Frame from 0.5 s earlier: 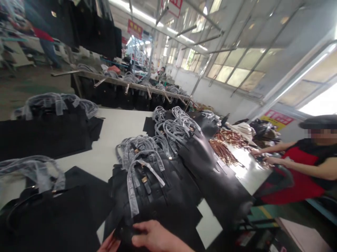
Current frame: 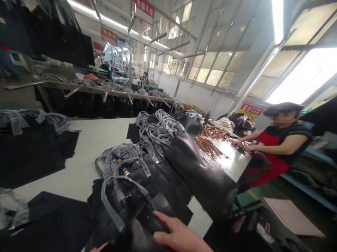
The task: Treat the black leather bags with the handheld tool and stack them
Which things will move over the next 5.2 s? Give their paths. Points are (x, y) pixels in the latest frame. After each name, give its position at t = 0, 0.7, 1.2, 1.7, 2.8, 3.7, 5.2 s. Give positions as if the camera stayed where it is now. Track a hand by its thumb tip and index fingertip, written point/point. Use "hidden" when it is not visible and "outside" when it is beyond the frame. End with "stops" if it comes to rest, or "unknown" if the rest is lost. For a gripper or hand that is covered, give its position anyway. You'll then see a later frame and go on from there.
black handheld nozzle tool with hose: (154, 224) (195, 229) (170, 230) (169, 235) (172, 204) (150, 231) outside
black leather bag panel with wrapped handle: hidden (135, 244) outside outside outside outside outside
right hand: (158, 240)/(153, 213) (190, 224)/(190, 212) (164, 225)/(164, 215) (161, 226)/(161, 217) (166, 195)/(167, 189) (142, 221)/(143, 216) (88, 251)/(95, 240)

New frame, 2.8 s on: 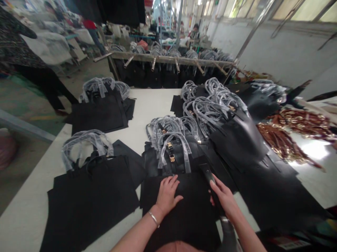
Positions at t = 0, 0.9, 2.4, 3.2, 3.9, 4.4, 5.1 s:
black handheld nozzle tool with hose: (214, 192) (188, 203) (153, 200) (153, 216) (154, 218) (152, 213) (142, 217)
black leather bag panel with wrapped handle: (178, 209) (178, 209) (174, 210) (170, 211) (171, 210) (171, 208) (168, 207)
left hand: (182, 195)/(181, 183) (168, 192)/(161, 181) (160, 208)/(159, 202) (124, 205)/(129, 198) (136, 199)/(132, 194) (145, 190)/(142, 189) (148, 188)/(144, 185)
right hand: (210, 181)/(210, 174) (183, 192)/(182, 186) (143, 192)/(147, 184) (146, 214)/(148, 203) (149, 221)/(149, 207) (148, 217)/(149, 204) (141, 224)/(138, 208)

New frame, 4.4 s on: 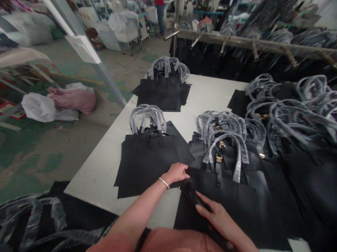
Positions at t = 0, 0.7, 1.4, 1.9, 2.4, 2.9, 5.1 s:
black handheld nozzle tool with hose: (200, 203) (192, 201) (249, 225) (253, 227) (260, 240) (260, 242) hidden
black leather bag panel with wrapped handle: (220, 210) (216, 207) (225, 198) (218, 216) (220, 222) (220, 223) (155, 164)
left hand: (190, 177)/(187, 174) (193, 176)/(189, 172) (221, 157)/(225, 156) (214, 183)/(210, 188) (225, 196)/(221, 200) (222, 196)/(221, 202) (153, 132)/(147, 120)
right hand: (198, 204)/(195, 192) (193, 207)/(188, 191) (250, 237)/(243, 212) (256, 229)/(246, 207) (264, 234)/(247, 212) (265, 232)/(250, 212) unknown

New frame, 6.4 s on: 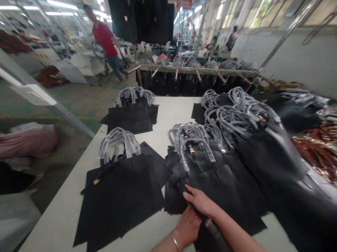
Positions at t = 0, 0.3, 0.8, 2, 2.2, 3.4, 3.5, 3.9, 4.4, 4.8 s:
black handheld nozzle tool with hose: (192, 203) (189, 195) (255, 208) (228, 191) (257, 194) outside outside outside (246, 237) (245, 242)
black leather bag panel with wrapped handle: (210, 196) (210, 196) (210, 196) (210, 196) (212, 196) (216, 210) (217, 211) (223, 207) (223, 222) (223, 232)
left hand: (204, 224)/(208, 213) (200, 222)/(207, 214) (198, 204)/(203, 198) (205, 202)/(209, 192) (198, 182)/(202, 177) (211, 195)/(208, 198) (212, 194)/(208, 197) (213, 194)/(209, 200) (208, 201)/(210, 200) (210, 207)/(209, 207)
right hand: (185, 193)/(185, 185) (187, 191)/(187, 180) (248, 191)/(244, 186) (225, 182)/(223, 177) (253, 183)/(249, 176) (280, 248)/(272, 240) (284, 243)/(276, 236) (284, 242)/(275, 234) (246, 231)/(230, 212) (240, 225)/(225, 209)

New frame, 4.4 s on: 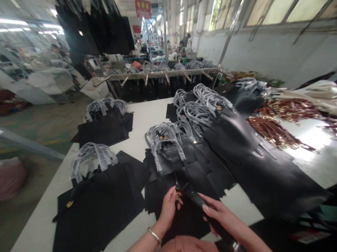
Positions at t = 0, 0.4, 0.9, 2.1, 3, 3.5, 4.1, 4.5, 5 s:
black handheld nozzle tool with hose: (205, 209) (203, 213) (201, 213) (201, 214) (201, 205) (184, 207) (227, 203) (233, 212) (210, 200)
black leather bag panel with wrapped handle: (180, 202) (180, 208) (181, 212) (181, 210) (184, 210) (184, 210) (180, 181) (185, 208) (183, 202)
left hand: (177, 189)/(181, 188) (177, 194)/(181, 194) (177, 195)/(181, 195) (183, 199)/(184, 193) (161, 189)/(158, 188) (170, 189)/(171, 185) (167, 167)/(164, 157) (188, 197)/(191, 189) (188, 201)/(191, 191)
right hand: (202, 204)/(196, 193) (197, 200)/(192, 191) (197, 203)/(193, 193) (197, 208)/(194, 198) (198, 204)/(200, 193) (182, 202)/(180, 188) (224, 192)/(221, 181) (228, 201)/(227, 194) (205, 189)/(205, 185)

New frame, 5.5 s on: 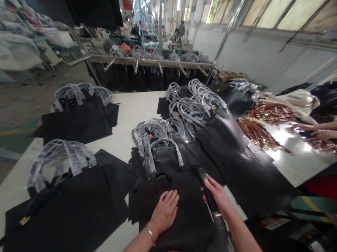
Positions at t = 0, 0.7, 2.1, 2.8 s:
black handheld nozzle tool with hose: (209, 192) (210, 193) (184, 196) (179, 193)
left hand: (177, 207)/(181, 196) (176, 207)/(180, 196) (176, 211)/(179, 204) (176, 212)/(179, 205)
right hand: (203, 180)/(203, 174) (204, 180)/(204, 175) (178, 194)/(181, 184) (175, 190)/(173, 183)

